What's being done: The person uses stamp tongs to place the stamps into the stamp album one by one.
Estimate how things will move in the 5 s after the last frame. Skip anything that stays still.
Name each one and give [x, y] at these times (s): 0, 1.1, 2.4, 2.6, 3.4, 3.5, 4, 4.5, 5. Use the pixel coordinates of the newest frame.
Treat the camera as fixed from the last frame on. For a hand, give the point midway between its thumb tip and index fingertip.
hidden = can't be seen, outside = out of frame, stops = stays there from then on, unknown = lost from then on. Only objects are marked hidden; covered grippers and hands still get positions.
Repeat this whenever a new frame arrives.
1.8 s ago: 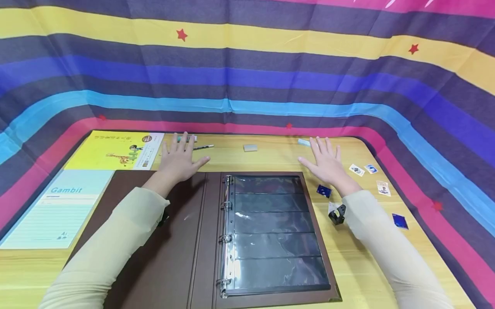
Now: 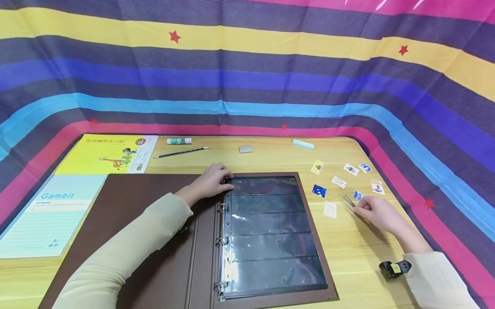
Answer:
metal stamp tongs: [351, 203] [324, 180] [283, 161] [267, 162] [253, 174] [253, 174] [252, 178] [268, 167] [319, 156]
blue stamp with white spots: [319, 191] [319, 191] [272, 168] [258, 169] [245, 181] [245, 182] [243, 186] stops
right hand: [359, 212] [327, 181] [287, 161] [271, 162] [256, 172] [257, 173] [255, 177] [268, 168] [320, 157]

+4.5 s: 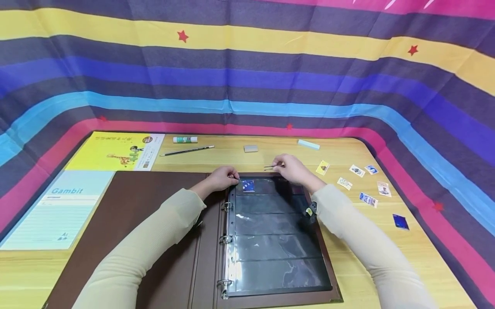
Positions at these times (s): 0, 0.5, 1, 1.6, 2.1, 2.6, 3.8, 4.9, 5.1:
metal stamp tongs: [273, 167] [325, 156] [335, 167] [334, 169] [333, 172] [320, 160] [280, 176] [282, 174] [292, 169]
yellow stamp: [323, 167] [323, 167] [323, 169] [322, 176] [321, 177] [305, 166] [267, 183] stops
right hand: [273, 168] [326, 158] [338, 170] [337, 170] [338, 172] [324, 160] [284, 176] [283, 174] [294, 170]

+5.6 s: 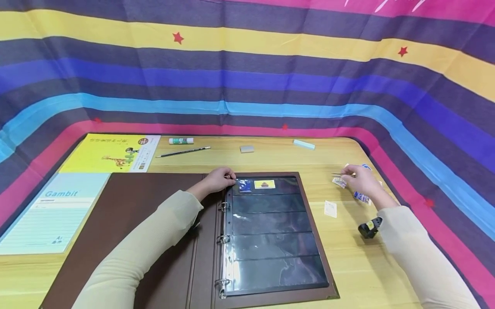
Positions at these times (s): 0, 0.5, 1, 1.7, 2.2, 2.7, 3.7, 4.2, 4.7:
metal stamp tongs: [341, 175] [353, 184] [344, 180] [342, 180] [324, 165] [290, 163] [291, 167] [295, 176] [294, 176]
small cream patterned stamp: [340, 182] [339, 182] [333, 184] [334, 186] [312, 172] [280, 169] [280, 173] [285, 182] [286, 183]
right hand: [343, 176] [359, 186] [350, 183] [346, 182] [328, 166] [294, 163] [293, 168] [298, 176] [295, 174]

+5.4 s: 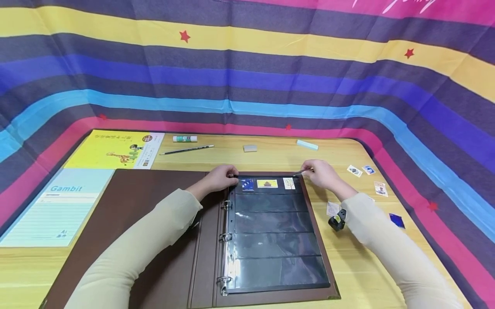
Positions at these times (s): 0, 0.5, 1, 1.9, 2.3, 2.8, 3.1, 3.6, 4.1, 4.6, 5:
metal stamp tongs: [300, 173] [330, 185] [344, 206] [345, 203] [344, 200] [306, 185] [278, 179] [264, 185] [263, 193] [266, 194] [272, 186]
pale white square stamp: [333, 209] [333, 209] [333, 209] [333, 211] [332, 208] [294, 193] [266, 187] [252, 192] [253, 200] stops
left hand: [236, 179] [240, 196] [238, 197] stops
right hand: [303, 173] [332, 189] [350, 210] [348, 206] [349, 202] [310, 186] [282, 181] [266, 186] [266, 193] [268, 193] [276, 187]

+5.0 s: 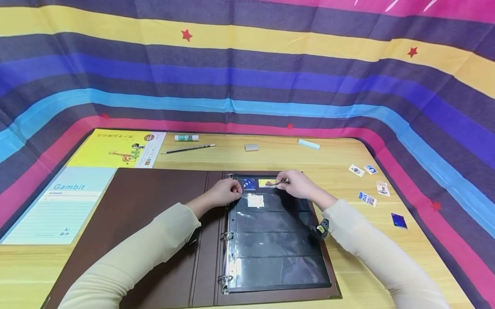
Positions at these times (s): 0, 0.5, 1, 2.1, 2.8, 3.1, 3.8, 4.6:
metal stamp tongs: [274, 185] [339, 185] [381, 202] [359, 202] [348, 196] [348, 197] [332, 181] [280, 178]
long blue and white stamp: [367, 199] [367, 199] [367, 199] [344, 201] [341, 205] [341, 206] [320, 190] [269, 186]
right hand: [277, 187] [340, 188] [387, 205] [365, 205] [354, 199] [353, 200] [337, 184] [285, 180]

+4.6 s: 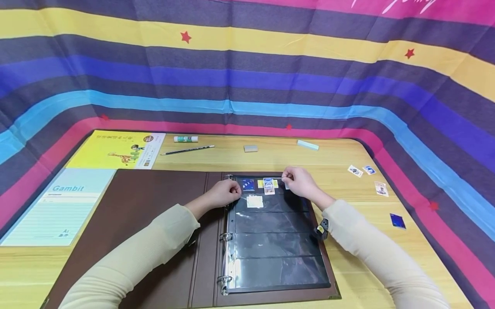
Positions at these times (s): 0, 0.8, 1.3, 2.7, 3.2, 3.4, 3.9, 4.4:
metal stamp tongs: [279, 179] [284, 191] [282, 192] [396, 221] [385, 210] [385, 211] [376, 201] [316, 179]
long blue and white stamp: [268, 186] [274, 201] stops
shiny dark blue stamp: [398, 221] [398, 221] [398, 221] [388, 218] [371, 212] [371, 212] [361, 204] [304, 185]
right hand: [284, 180] [288, 191] [286, 192] [401, 227] [392, 216] [393, 218] [384, 204] [322, 182]

